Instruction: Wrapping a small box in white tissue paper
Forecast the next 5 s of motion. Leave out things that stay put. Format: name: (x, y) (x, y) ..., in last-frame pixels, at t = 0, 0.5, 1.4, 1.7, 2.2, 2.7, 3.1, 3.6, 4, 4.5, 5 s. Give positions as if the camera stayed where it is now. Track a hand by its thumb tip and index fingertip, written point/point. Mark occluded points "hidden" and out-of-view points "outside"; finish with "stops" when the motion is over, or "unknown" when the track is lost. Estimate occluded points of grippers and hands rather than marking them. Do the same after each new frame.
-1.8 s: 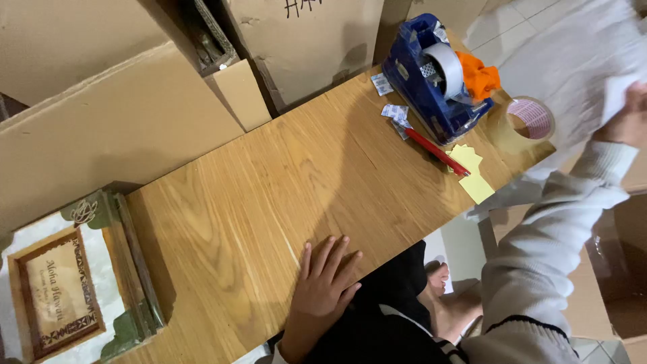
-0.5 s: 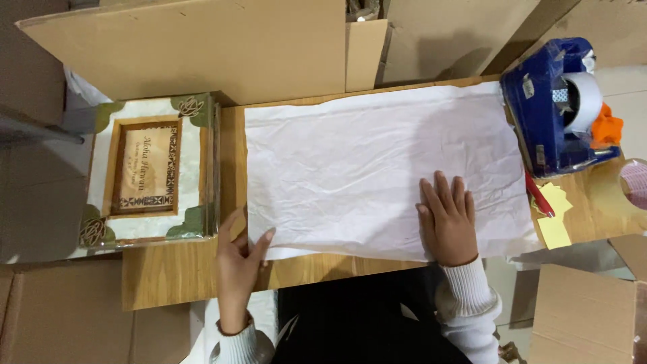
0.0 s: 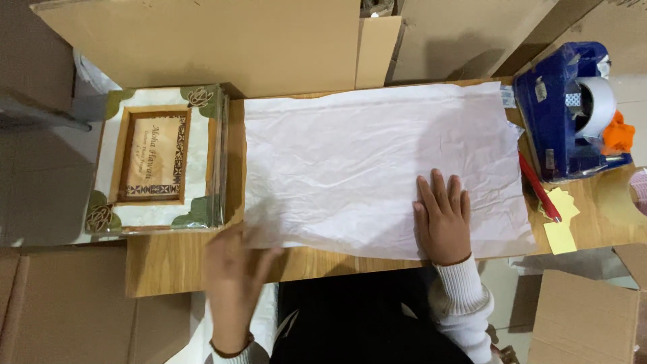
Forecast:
white tissue paper sheet: (384, 170) (383, 172) (370, 170) (369, 171) (364, 173) stops
Aloha Hawaii photo frame: (154, 158) (154, 158) (154, 158) (154, 158) (154, 158) (154, 158) (162, 166) (239, 220) (319, 311) (384, 186) (374, 172)
left hand: (273, 252)/(256, 230) (279, 253)/(284, 248) (347, 239)/(327, 195) (320, 230)/(286, 189) (297, 226)/(265, 194) (221, 216)/(194, 208) (224, 224)/(192, 204) (188, 325)/(171, 289) (195, 312)/(240, 260) (281, 198)/(283, 169) (331, 212)/(319, 181)
right hand: (417, 206)/(422, 179) (416, 206)/(421, 179) (407, 204)/(412, 175) (405, 209)/(410, 179) (470, 207)/(488, 182) (476, 208)/(495, 191) (475, 208)/(494, 191) (481, 232)/(462, 210) (392, 257)/(348, 233) (430, 210)/(447, 169) (421, 182)/(427, 156)

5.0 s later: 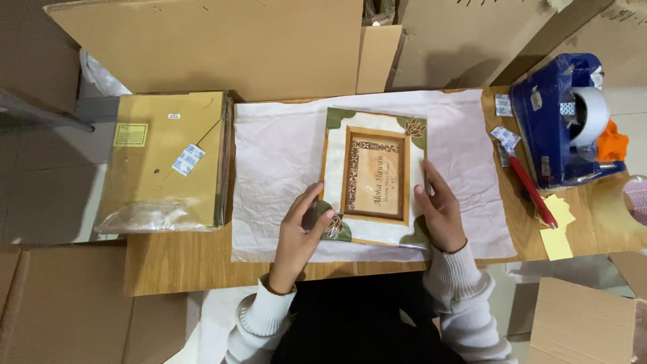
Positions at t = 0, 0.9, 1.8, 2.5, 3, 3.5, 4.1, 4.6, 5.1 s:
left hand: (332, 214)/(321, 184) (358, 245)/(334, 191) (356, 242)/(331, 191) (356, 245)/(332, 193) (337, 267)/(337, 251) (334, 239)/(328, 234) (336, 233)/(327, 233) (328, 237)/(292, 235) (376, 250)/(389, 224)
right hand: (420, 187)/(427, 161) (406, 256)/(424, 185) (400, 240)/(412, 188) (401, 242)/(410, 192) (407, 270)/(418, 247) (413, 230)/(418, 229) (425, 238)/(438, 230) (450, 223)/(463, 223) (446, 217)/(465, 218)

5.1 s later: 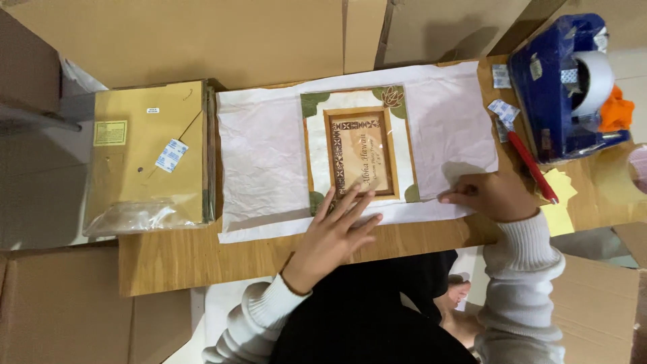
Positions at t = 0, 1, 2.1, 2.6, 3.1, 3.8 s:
left hand: (372, 239)/(383, 212) (370, 225)/(376, 221) (382, 231)/(374, 208) (382, 234)/(372, 215) (377, 221)/(367, 221) (380, 213)/(370, 205)
right hand: (443, 200)/(463, 200) (372, 80)/(372, 86) (365, 104)/(365, 91) (367, 106)/(367, 98) (370, 104)/(370, 103) (352, 165)/(365, 112)

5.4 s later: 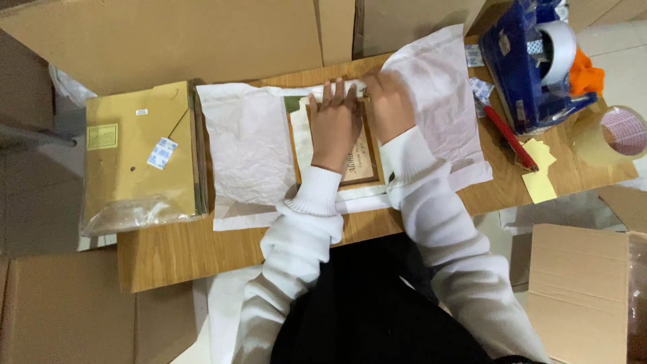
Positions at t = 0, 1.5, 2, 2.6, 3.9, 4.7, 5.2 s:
white tissue paper sheet: (342, 147) (345, 137) (342, 143) (344, 146) (339, 142) (342, 145) (365, 177)
Aloha Hawaii photo frame: (349, 148) (349, 148) (349, 148) (349, 148) (349, 148) (343, 144) (366, 175)
left hand: (358, 108)/(353, 87) (360, 106)/(357, 83) (356, 111)/(353, 85) (356, 113)/(354, 86) (356, 111)/(351, 87) (361, 210)/(360, 206) (319, 220)/(323, 217)
right hand: (376, 98)/(363, 80) (544, 45)/(549, 9) (395, 70)/(380, 66) (463, 80)/(457, 62) (357, 108)/(351, 80) (356, 111)/(354, 87) (427, 171)/(431, 165)

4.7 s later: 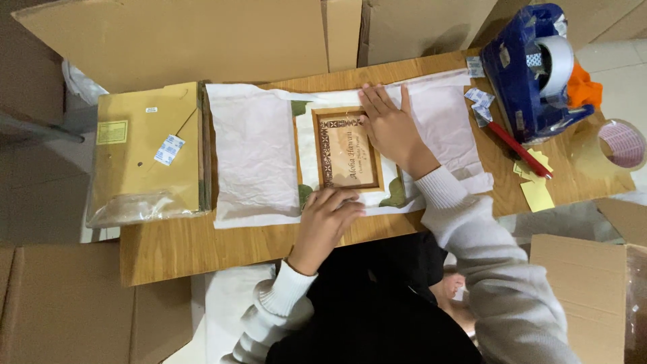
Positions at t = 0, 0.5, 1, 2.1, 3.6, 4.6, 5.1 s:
white tissue paper sheet: (347, 151) (369, 183) (370, 181) (371, 190) (371, 193) (372, 188) (376, 191)
Aloha Hawaii photo frame: (348, 150) (368, 182) (368, 180) (369, 190) (371, 193) stops
left hand: (364, 216)/(362, 211) (322, 224)/(325, 221) (308, 216)/(310, 215) (315, 263)/(324, 260) (322, 261)/(329, 259) (316, 236)/(308, 210) (321, 242)/(322, 216)
right hand: (362, 118)/(361, 94) (431, 179)/(434, 174) (450, 206)/(441, 202) (456, 222)/(446, 223) (466, 227)/(453, 213) (430, 199)/(453, 161) (444, 196)/(444, 173)

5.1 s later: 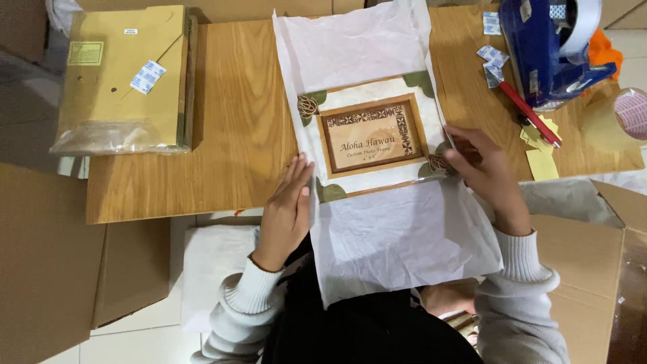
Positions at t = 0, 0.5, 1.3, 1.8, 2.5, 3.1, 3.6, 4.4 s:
left hand: (307, 189)/(311, 162) (313, 174)/(315, 166) (317, 179)/(313, 100) (315, 174)/(310, 94) (317, 166)/(307, 102) (320, 169)/(305, 116) (321, 170)/(304, 151) (302, 208)/(316, 188)
right hand: (446, 153)/(447, 129) (450, 154)/(441, 140) (445, 153)/(431, 73) (443, 156)/(428, 79) (443, 155)/(425, 80) (447, 156)/(430, 95) (448, 165)/(432, 107) (457, 200)/(449, 172)

